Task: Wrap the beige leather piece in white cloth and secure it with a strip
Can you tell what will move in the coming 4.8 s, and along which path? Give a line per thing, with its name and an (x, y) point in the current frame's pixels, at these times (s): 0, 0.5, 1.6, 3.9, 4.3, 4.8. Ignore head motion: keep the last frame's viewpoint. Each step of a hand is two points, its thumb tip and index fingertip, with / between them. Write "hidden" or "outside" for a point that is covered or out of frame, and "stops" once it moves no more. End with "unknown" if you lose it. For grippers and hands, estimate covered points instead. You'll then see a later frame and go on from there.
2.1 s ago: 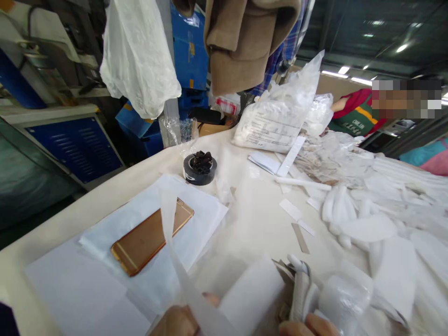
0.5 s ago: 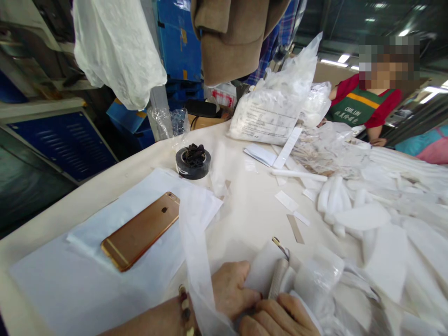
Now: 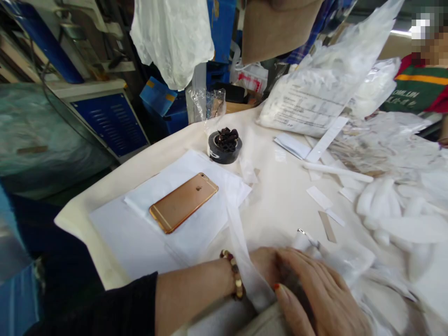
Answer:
beige leather bag piece with white wrapping: (294, 299) (270, 305) (273, 291) outside outside outside
long translucent white strip: (242, 250) hidden (231, 247) (228, 259) stops

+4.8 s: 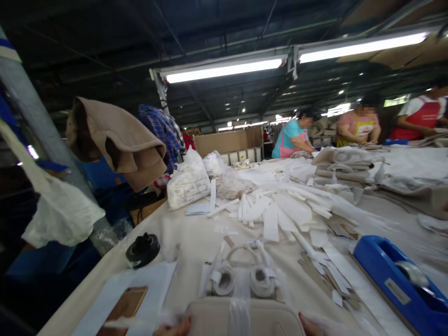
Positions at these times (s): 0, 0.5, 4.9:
beige leather bag piece with white wrapping: outside outside (275, 304)

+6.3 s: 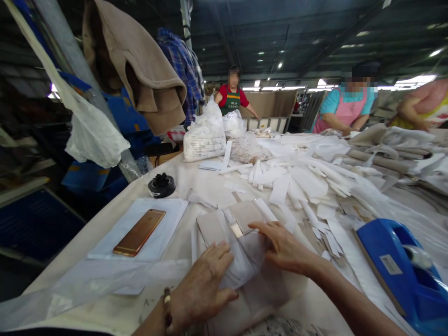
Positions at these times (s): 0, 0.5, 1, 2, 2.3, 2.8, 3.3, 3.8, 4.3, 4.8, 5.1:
beige leather bag piece with white wrapping: (243, 263) (243, 259) (243, 250) (234, 257) stops
left hand: (233, 299)/(237, 261) (223, 321)/(243, 277) (233, 306)/(240, 295) (213, 225)/(218, 215) (215, 229)/(218, 218) (215, 229)/(218, 219) stops
right hand: (276, 253)/(251, 232) (272, 268)/(270, 274) (289, 284)/(282, 291) (244, 218)/(241, 224) (238, 221)/(233, 223) (236, 221)/(233, 224) stops

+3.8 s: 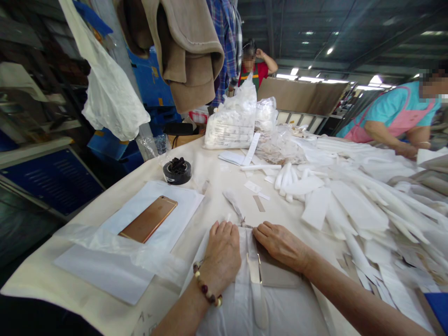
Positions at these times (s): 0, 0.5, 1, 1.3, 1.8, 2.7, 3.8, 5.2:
beige leather bag piece with white wrapping: (255, 285) (255, 285) (255, 285) (256, 285) (256, 286) (254, 290) (258, 298) (254, 299)
left hand: (231, 242)/(236, 229) (231, 242)/(237, 229) (230, 242)/(237, 228) (230, 241)/(238, 233) (229, 240)/(238, 234) (229, 238)/(238, 233) (209, 311)/(206, 326) (187, 323)/outside
right hand: (258, 240)/(257, 242) (260, 236)/(257, 239) (257, 240)/(256, 240) (257, 236)/(258, 241) (262, 236)/(262, 243) (269, 259)/(261, 245) (303, 294)/(285, 269) (304, 293)/(288, 264)

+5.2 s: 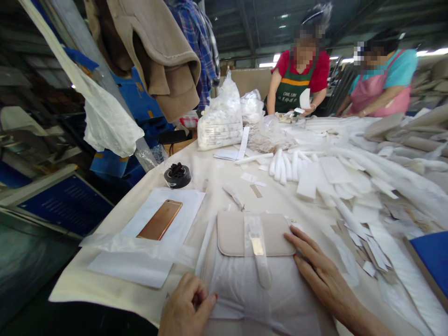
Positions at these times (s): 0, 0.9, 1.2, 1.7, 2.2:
beige leather bag piece with white wrapping: (258, 265) (256, 264) (257, 267) (258, 275) (259, 274)
left hand: (206, 292)/(199, 306) (224, 269)/(229, 248) (226, 276)/(235, 261) (254, 276)/(254, 262) (267, 278)/(266, 257)
right hand: (297, 253)/(284, 234) (291, 255)/(285, 260) (291, 259)/(286, 264) (287, 263)/(287, 265) (287, 263)/(285, 264)

